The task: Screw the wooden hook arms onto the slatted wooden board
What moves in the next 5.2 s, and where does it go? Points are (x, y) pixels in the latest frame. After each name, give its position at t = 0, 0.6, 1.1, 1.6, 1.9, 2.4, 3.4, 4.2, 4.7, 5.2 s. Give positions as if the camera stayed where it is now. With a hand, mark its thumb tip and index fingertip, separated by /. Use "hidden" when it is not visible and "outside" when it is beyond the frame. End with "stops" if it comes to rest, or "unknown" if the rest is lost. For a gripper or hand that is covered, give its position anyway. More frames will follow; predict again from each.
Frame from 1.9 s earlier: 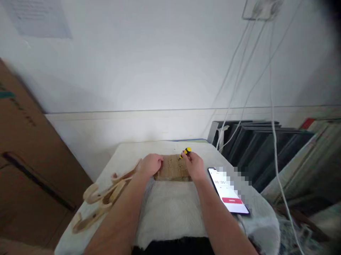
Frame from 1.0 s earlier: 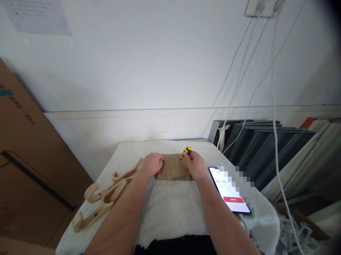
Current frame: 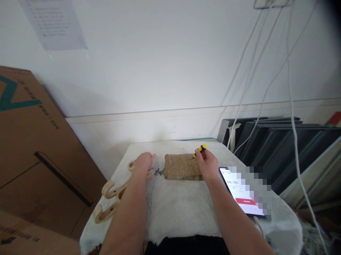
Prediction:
yellow and black screwdriver: (200, 149) (201, 149) (208, 150) (207, 149) (207, 150) (207, 150) (207, 150) (206, 149) (210, 150) (213, 151)
wooden hook arm: (133, 166) (180, 168) (162, 138) (170, 160) (169, 163) (169, 163) (171, 164) (170, 167) stops
left hand: (154, 156)/(154, 158) (167, 168)/(169, 168) (160, 148)/(161, 146) (171, 173)/(168, 168) (170, 159)/(168, 158) (163, 166)/(171, 162) (171, 164)/(171, 162) (163, 159)/(170, 157) (167, 160)/(172, 161) (167, 162)/(170, 163)
right hand: (197, 151)/(197, 154) (198, 150)/(197, 154) (205, 149)/(204, 151) (204, 149)/(203, 150) (204, 149)/(203, 150) (203, 149)/(202, 151) (204, 148)/(203, 154) (201, 149)/(202, 151) (206, 150)/(207, 151) (209, 150)/(209, 153)

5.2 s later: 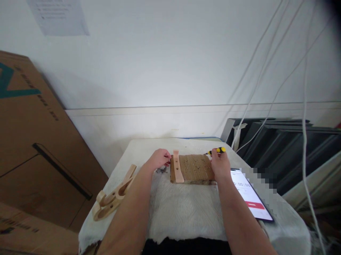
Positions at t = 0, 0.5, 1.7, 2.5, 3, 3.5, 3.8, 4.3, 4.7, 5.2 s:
yellow and black screwdriver: (218, 151) (215, 152) (215, 152) (216, 150) (184, 139) (182, 148) (181, 146) (179, 146) (181, 147) (178, 146)
left hand: (169, 159)/(172, 161) (167, 170)/(165, 170) (178, 162)/(178, 161) stops
right hand: (214, 149)/(213, 152) (211, 151)/(211, 154) (211, 150)/(210, 155) (212, 149)/(211, 153) (184, 140)/(179, 132) (184, 149)/(180, 146) (183, 148)/(178, 146) (180, 148)/(178, 148) (176, 144)/(174, 142) (177, 144)/(173, 141)

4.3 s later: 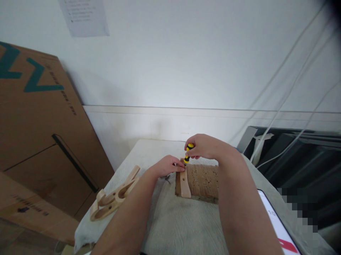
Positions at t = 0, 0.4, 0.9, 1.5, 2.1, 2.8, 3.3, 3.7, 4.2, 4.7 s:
right hand: (189, 155)/(186, 155) (185, 150)/(182, 147) (186, 150)/(181, 146) (191, 149)/(183, 145) (187, 148)/(182, 146) (187, 145)/(184, 142) (186, 143)/(190, 144) (188, 146)/(184, 143) (188, 147)/(181, 144) (184, 147)/(181, 144)

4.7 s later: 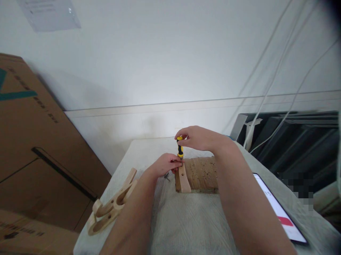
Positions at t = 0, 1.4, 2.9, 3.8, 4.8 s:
right hand: (179, 143)/(175, 140) (179, 143)/(182, 142) (184, 140)/(184, 139) (183, 140)/(180, 137) (185, 141)/(185, 140)

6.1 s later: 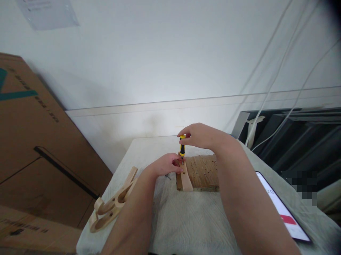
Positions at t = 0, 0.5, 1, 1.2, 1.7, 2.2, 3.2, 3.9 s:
right hand: (181, 141)/(179, 138) (177, 145)/(179, 144) (180, 141)/(177, 141) (178, 141)/(181, 142) (181, 141)/(184, 145) (181, 142)/(185, 143) (181, 143)/(182, 144) (176, 139)/(185, 137)

